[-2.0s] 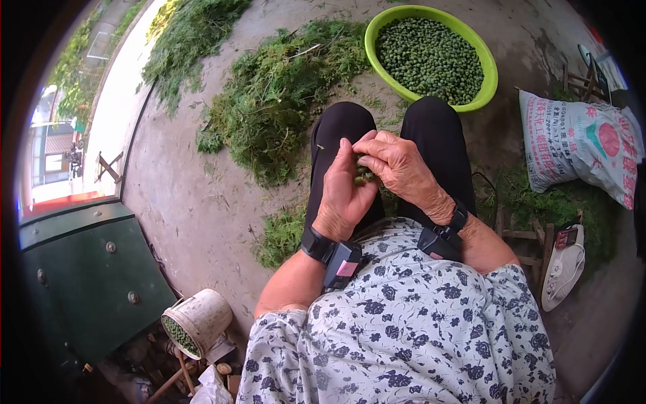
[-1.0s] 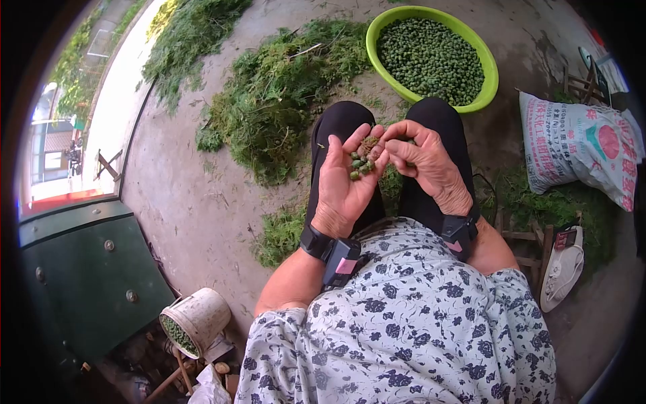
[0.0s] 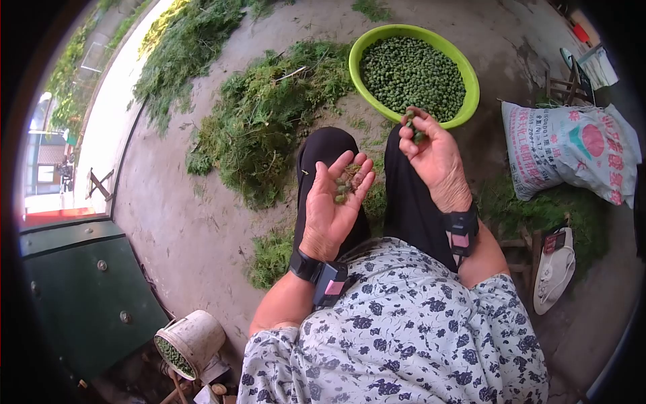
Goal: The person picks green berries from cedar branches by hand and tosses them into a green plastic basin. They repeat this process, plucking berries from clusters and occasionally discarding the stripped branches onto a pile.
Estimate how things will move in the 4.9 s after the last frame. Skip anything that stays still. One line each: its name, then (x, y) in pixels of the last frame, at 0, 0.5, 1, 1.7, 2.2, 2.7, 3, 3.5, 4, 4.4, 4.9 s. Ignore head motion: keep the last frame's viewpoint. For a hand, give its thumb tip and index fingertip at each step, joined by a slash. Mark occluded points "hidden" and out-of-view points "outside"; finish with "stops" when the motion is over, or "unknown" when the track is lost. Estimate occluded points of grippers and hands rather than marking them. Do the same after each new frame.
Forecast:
handful of green cedar berries: (347, 185) (345, 183) (343, 186) (343, 188) (342, 187) (341, 189) (346, 180) (357, 179) (359, 174) (359, 181) hidden
left hand: (316, 163)/(352, 154) (311, 165)/(349, 154) (301, 166)/(348, 153) (301, 165)/(349, 151) (302, 165)/(348, 151) (301, 165)/(349, 150) (308, 162)/(350, 154) (352, 173)/(357, 172) (352, 176)/(354, 178) (345, 171)/(351, 170) (375, 187)/(378, 170)
right hand: (417, 120)/(411, 111) (485, 39)/(470, 42) (349, 168)/(346, 162) (355, 180)/(348, 171) (349, 181)/(347, 173) (350, 190)/(348, 184) (350, 171)/(347, 170) (360, 164)/(354, 162) (361, 177)/(360, 166) (385, 145)/(379, 140) (388, 145)/(378, 138)

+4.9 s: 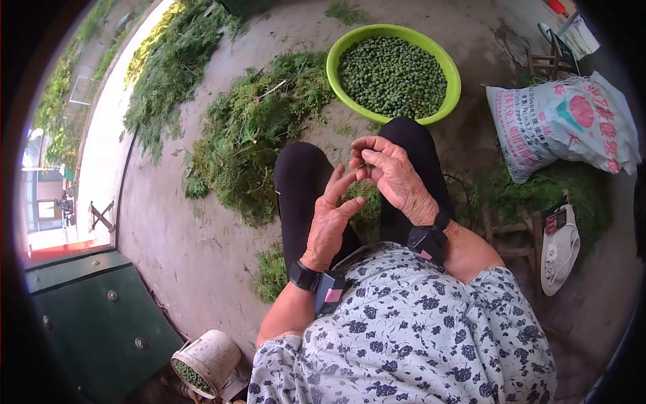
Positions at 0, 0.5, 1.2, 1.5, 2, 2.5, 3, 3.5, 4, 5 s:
bunch of cedar sprigs with berries: hidden hidden hidden hidden hidden hidden hidden hidden (286, 132) (239, 117)
left hand: (359, 193)/(360, 175) (359, 191)/(361, 179) (317, 206)/(332, 180) (229, 214)/(232, 205) (281, 210)/(283, 207) (293, 166)/(289, 166) (303, 151)/(284, 145) (303, 126)/(292, 116) (295, 133)/(291, 126) (226, 111)/(234, 108)
right hand: (366, 150)/(356, 144) (440, 47)/(422, 53) (362, 95)/(351, 95) (324, 109)/(315, 110) (312, 121)/(309, 123) (332, 103)/(332, 108) (354, 93)/(360, 99) (338, 95)/(344, 100) (334, 96)/(341, 101) (335, 107)/(333, 106)

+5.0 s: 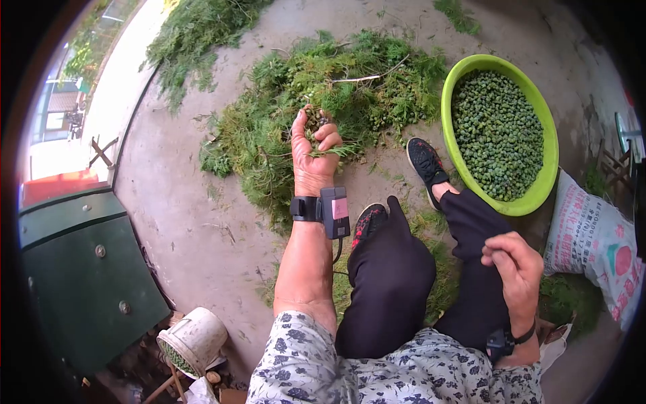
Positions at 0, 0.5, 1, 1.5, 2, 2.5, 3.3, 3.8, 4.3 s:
bunch of cedar sprigs with berries: (317, 129) (427, 325) (438, 350) (424, 331) (439, 322) (442, 313) (451, 323) (452, 320) (451, 330)
left hand: (298, 112)/(312, 110) (412, 304)/(438, 301) (440, 333)/(451, 334) (425, 315)/(436, 312) (439, 309)/(448, 302) (445, 298)/(454, 296) (460, 307)/(466, 306) (457, 301)/(470, 304) (461, 305)/(464, 310)
right hand: (496, 251)/(492, 244) (485, 349)/(489, 291) (459, 350)/(461, 331) (467, 336)/(456, 323) (467, 320)/(470, 307) (494, 318)/(489, 307) (501, 306)/(495, 289) (488, 313)/(484, 305) (471, 323)/(477, 317)

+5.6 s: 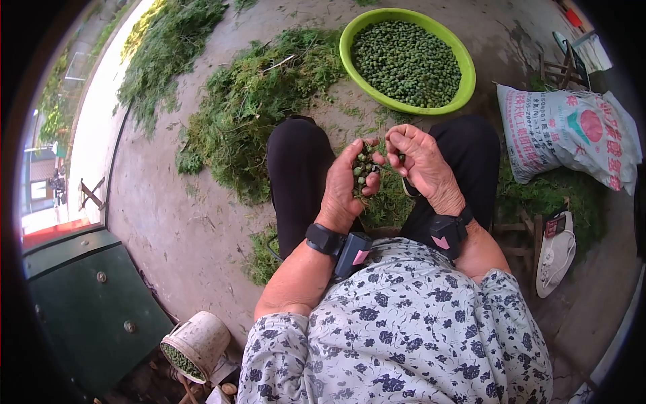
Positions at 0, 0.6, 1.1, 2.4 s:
right hand: (394, 135)/(389, 138) (387, 138)/(383, 135) (376, 154)/(373, 151) (423, 126)/(413, 121)

